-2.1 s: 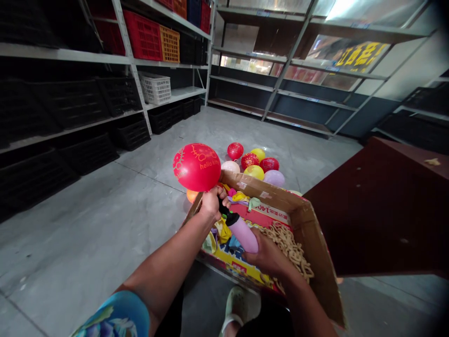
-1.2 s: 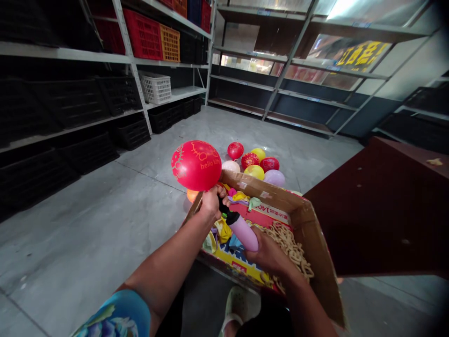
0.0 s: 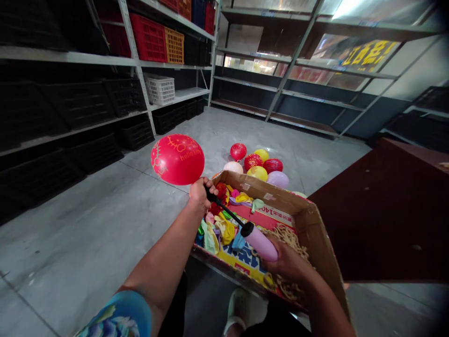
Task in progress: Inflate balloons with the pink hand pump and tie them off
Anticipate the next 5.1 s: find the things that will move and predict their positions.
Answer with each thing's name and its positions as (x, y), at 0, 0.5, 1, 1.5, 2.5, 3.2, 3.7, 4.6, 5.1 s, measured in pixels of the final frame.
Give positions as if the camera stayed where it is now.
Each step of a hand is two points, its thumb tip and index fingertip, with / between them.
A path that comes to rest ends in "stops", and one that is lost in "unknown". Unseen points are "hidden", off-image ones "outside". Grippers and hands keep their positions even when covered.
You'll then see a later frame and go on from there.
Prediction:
red Hello Kitty balloon: (177, 160) (200, 166) (185, 163) (183, 160) (179, 161) (190, 159) (183, 162) (185, 164) (176, 158)
pink hand pump: (256, 240) (243, 231) (253, 238) (249, 235) (253, 237) (246, 232) (251, 238) stops
left hand: (209, 182)/(204, 183) (226, 192)/(221, 195) (215, 186)/(210, 187) (215, 185)/(210, 187) (212, 183)/(207, 185) (220, 187)/(215, 190) (213, 186)/(208, 188) (218, 188)/(213, 191) (212, 184)/(207, 186)
right hand: (266, 264)/(261, 249) (247, 251)/(248, 240) (262, 261)/(257, 246) (254, 256)/(252, 244) (263, 259)/(259, 247) (253, 254)/(251, 243) (259, 258)/(256, 245) stops

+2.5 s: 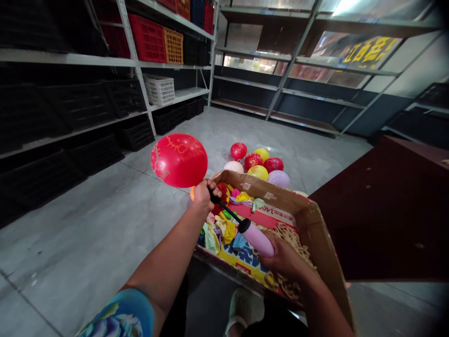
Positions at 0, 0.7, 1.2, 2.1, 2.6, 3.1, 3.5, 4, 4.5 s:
red Hello Kitty balloon: (179, 160) (190, 158) (183, 161) (185, 163) (176, 158) (193, 163) (177, 158) (192, 164) (174, 157)
pink hand pump: (254, 236) (247, 231) (252, 237) (253, 237) (251, 236) (246, 232) (254, 237) (249, 234) (256, 239)
left hand: (212, 183)/(208, 184) (220, 186)/(215, 189) (214, 185)/(208, 187) (218, 187)/(213, 190) (212, 183)/(207, 186) (223, 191)/(218, 194) (213, 184)/(208, 186) (223, 191)/(218, 195) (212, 183)/(207, 185)
right hand: (264, 258)/(260, 246) (255, 253)/(252, 242) (260, 257)/(257, 244) (263, 259)/(258, 245) (260, 258)/(256, 246) (252, 253)/(251, 240) (263, 260)/(258, 247) (257, 255)/(253, 240) (266, 261)/(259, 247)

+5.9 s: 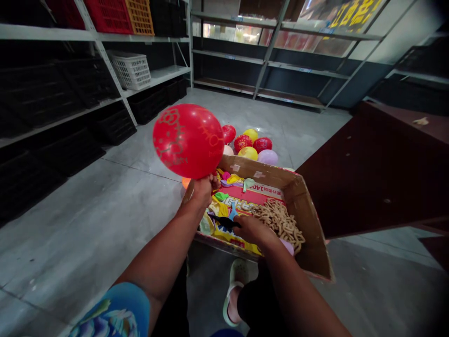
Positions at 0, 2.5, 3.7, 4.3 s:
red Hello Kitty balloon: hidden (290, 173) (235, 149) (251, 159)
pink hand pump: (249, 231) (248, 242) stops
tan elastic band: hidden hidden (299, 208) (259, 192)
right hand: (236, 228)/(234, 227) (246, 192)/(241, 193) (304, 205)/(305, 207) (263, 188)/(266, 187)

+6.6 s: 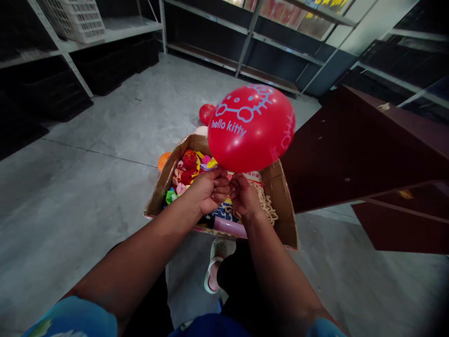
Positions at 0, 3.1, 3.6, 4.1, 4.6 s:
red Hello Kitty balloon: (251, 128) (227, 150) (228, 160) (217, 157) (223, 152)
tan elastic band: hidden (215, 172) (220, 176) (223, 182) (223, 176)
left hand: (226, 171)/(221, 176) (215, 168)/(215, 179) (217, 174)/(220, 182) (218, 179)/(219, 183) (221, 174)/(223, 181)
right hand: (231, 175)/(233, 179) (220, 178)/(218, 183) (223, 180)/(219, 180) (222, 181)/(225, 185) (227, 175)/(226, 179)

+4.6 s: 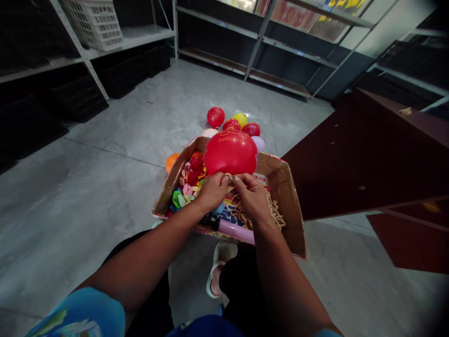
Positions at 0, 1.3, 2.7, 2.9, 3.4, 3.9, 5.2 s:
red Hello Kitty balloon: (231, 154) (234, 153) (236, 148) (233, 147) (223, 148) (222, 147) hidden
left hand: (228, 177)/(230, 183) (224, 174)/(226, 183) (226, 176)/(227, 184) (228, 173)/(228, 183) (236, 182)/(236, 192) (240, 189)/(241, 194) (190, 159)/(193, 159)
right hand: (234, 177)/(233, 182) (233, 178)/(232, 179) (229, 178)/(230, 183) (234, 176)/(234, 181) (244, 172)/(243, 177) (242, 174)/(242, 176) unknown

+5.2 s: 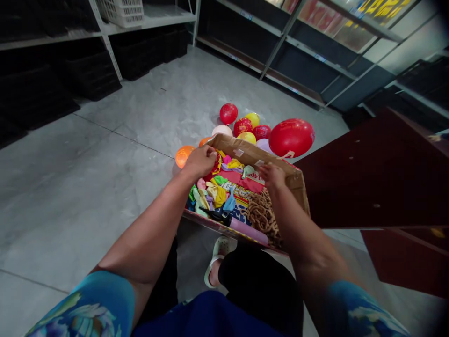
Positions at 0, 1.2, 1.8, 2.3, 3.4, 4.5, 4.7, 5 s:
pink hand pump: (243, 228) (243, 228) (246, 222) (281, 223) (270, 220) (245, 200) stops
uninflated yellow balloon: hidden (228, 173) (220, 164) (231, 172) (229, 167) (220, 156) (213, 149) (209, 147)
left hand: (214, 155)/(216, 155) (232, 159)/(236, 159) (226, 152)/(226, 149) (239, 158)/(238, 157) (234, 158)/(232, 155) (221, 138)/(226, 153) (227, 146)/(230, 150) (229, 152)/(231, 144)

